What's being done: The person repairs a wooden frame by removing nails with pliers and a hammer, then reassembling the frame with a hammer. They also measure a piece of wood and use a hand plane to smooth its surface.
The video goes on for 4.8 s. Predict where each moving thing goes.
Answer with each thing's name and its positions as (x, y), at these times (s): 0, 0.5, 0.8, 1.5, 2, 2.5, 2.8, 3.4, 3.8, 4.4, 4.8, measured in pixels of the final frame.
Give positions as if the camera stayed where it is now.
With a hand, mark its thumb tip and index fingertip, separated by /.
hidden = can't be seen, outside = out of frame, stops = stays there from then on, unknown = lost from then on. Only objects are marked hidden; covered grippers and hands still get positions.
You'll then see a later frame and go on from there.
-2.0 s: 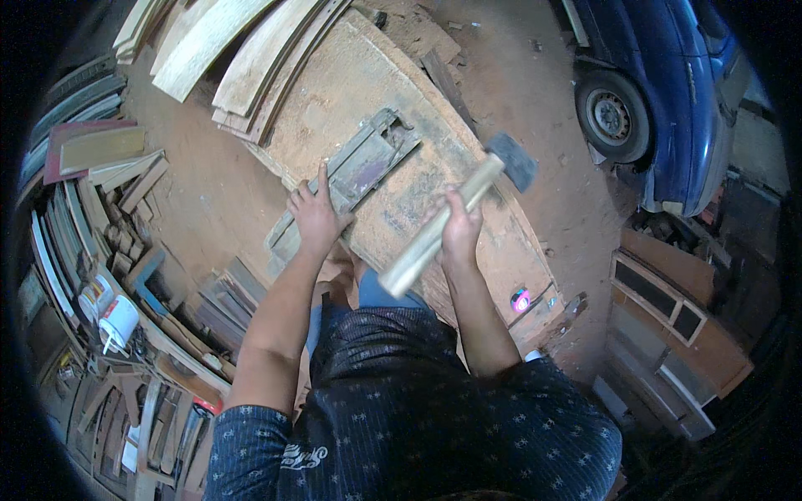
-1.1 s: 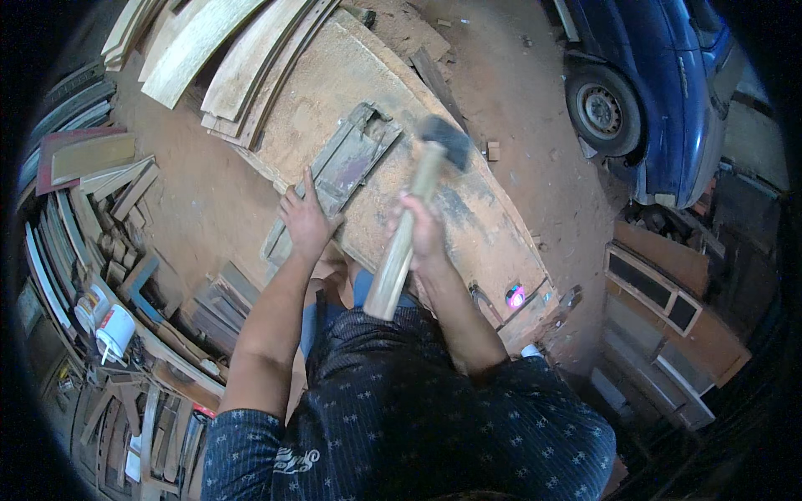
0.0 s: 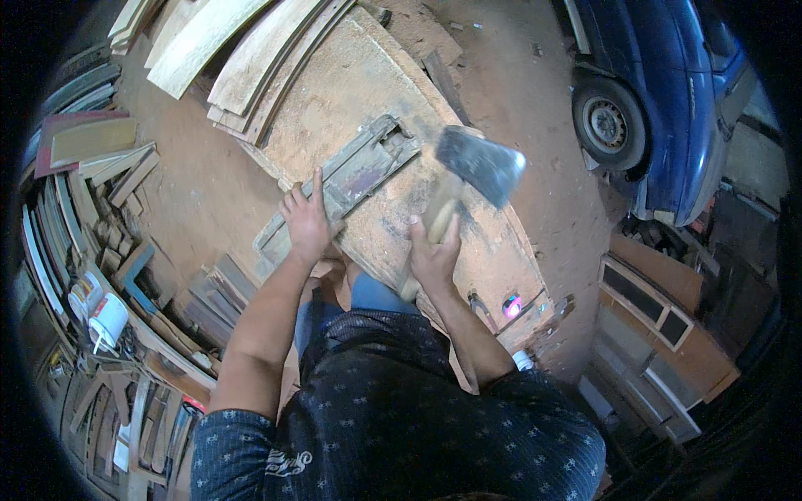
wooden-handled hatchet: (451, 197) (418, 191) (435, 189) (392, 209) (396, 228) (426, 243) (443, 241) (447, 238) (436, 234) (433, 211) (413, 176)
left hand: (340, 223)/(316, 168) (340, 222)/(316, 167) (338, 223)/(315, 168) (335, 224)/(314, 166) (335, 221)/(313, 167) (333, 227)/(310, 173) (334, 222)/(309, 167) (324, 222)/(286, 181) (305, 238)/(275, 229) (300, 240)/(282, 237) (297, 242)/(276, 237)
right hand: (408, 218)/(427, 208) (399, 203)/(412, 182) (403, 199)/(420, 171) (383, 230)/(393, 218) (399, 238)/(409, 218) (425, 269)/(436, 248) (439, 269)/(447, 256) (443, 263)/(451, 253) (435, 264)/(443, 253) (424, 240)/(434, 232) (411, 205)/(425, 201)

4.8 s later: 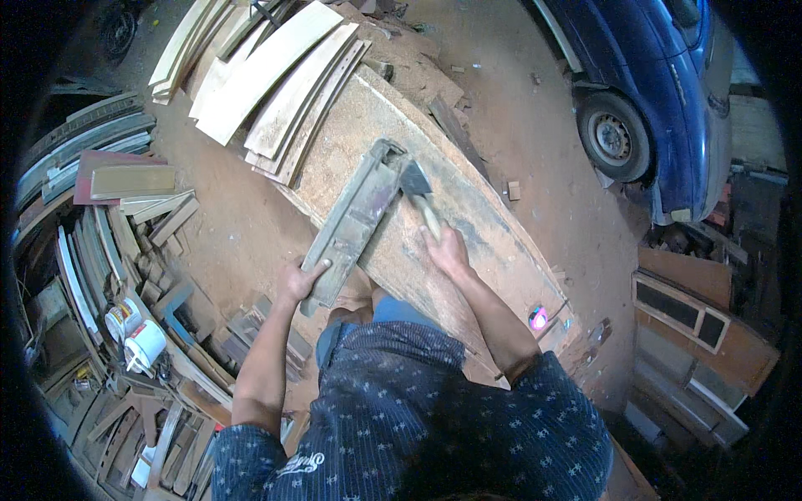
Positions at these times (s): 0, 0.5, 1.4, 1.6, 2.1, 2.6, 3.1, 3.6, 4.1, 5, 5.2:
wooden-handled hatchet: (425, 205) (458, 241) (452, 257) stops
weathered grey notched plank: (355, 223) (350, 249) (425, 419) (434, 427) (476, 423) (512, 384) (536, 355) stops
dark brown board: hidden hidden (510, 322) (510, 322) (510, 322) (510, 322) (510, 322) (514, 319) (513, 353) (524, 337) (524, 337)
left hand: (328, 267)/(310, 266) (315, 285)/(299, 277) (349, 400)/(348, 385) (300, 363)/(294, 353) (376, 372)/(371, 357) (531, 370)/(544, 364) (535, 373)/(541, 361) (534, 374)/(541, 361) (534, 373)/(542, 362) (535, 369)/(543, 360) (525, 375)/(535, 370)
right hand: (425, 230)/(439, 227) (449, 263)/(469, 257) (441, 434)/(418, 409) (449, 430)/(432, 411) (481, 421)/(471, 412) (506, 382)/(507, 381) (493, 322)/(490, 321) (508, 328)/(503, 324) (516, 368)/(509, 358) (488, 375)/(489, 373) (456, 398)/(455, 395)

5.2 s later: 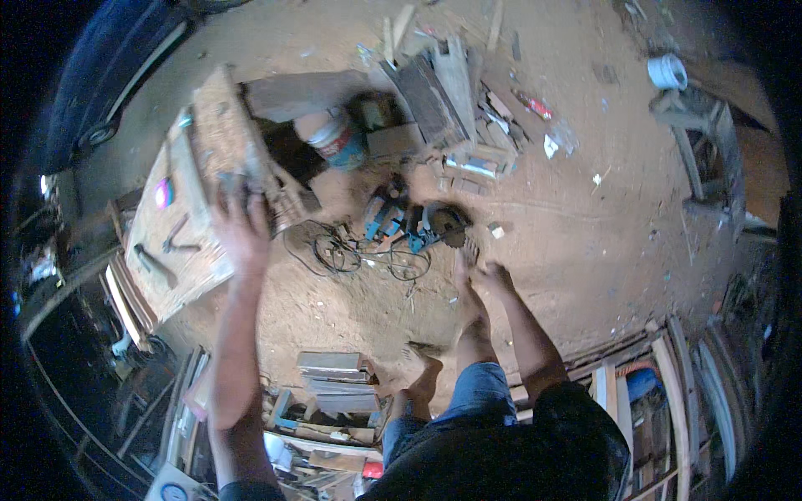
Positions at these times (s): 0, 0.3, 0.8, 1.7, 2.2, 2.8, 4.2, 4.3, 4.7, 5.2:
long narrow wooden batten: hidden hidden hidden hidden hidden (144, 273) (144, 273) (144, 273) (144, 273) (143, 256)
left hand: (255, 199)/(241, 178) (329, 346)/(327, 346) (305, 412)/(311, 411) (291, 404)/(295, 402) (234, 381)/(238, 378) (201, 390)/(203, 388) (150, 357)/(153, 356) (146, 351)/(147, 351) (140, 332)/(142, 332) (132, 285)/(135, 285)
right hand: (473, 268)/(483, 262) (507, 288)/(510, 291) (380, 268)/(390, 262) (212, 289)/(217, 288) (158, 296)/(161, 285) (142, 337)/(142, 327) (133, 325)/(135, 321) (123, 313)/(123, 310) (115, 278)/(115, 273) (123, 267)/(126, 262)

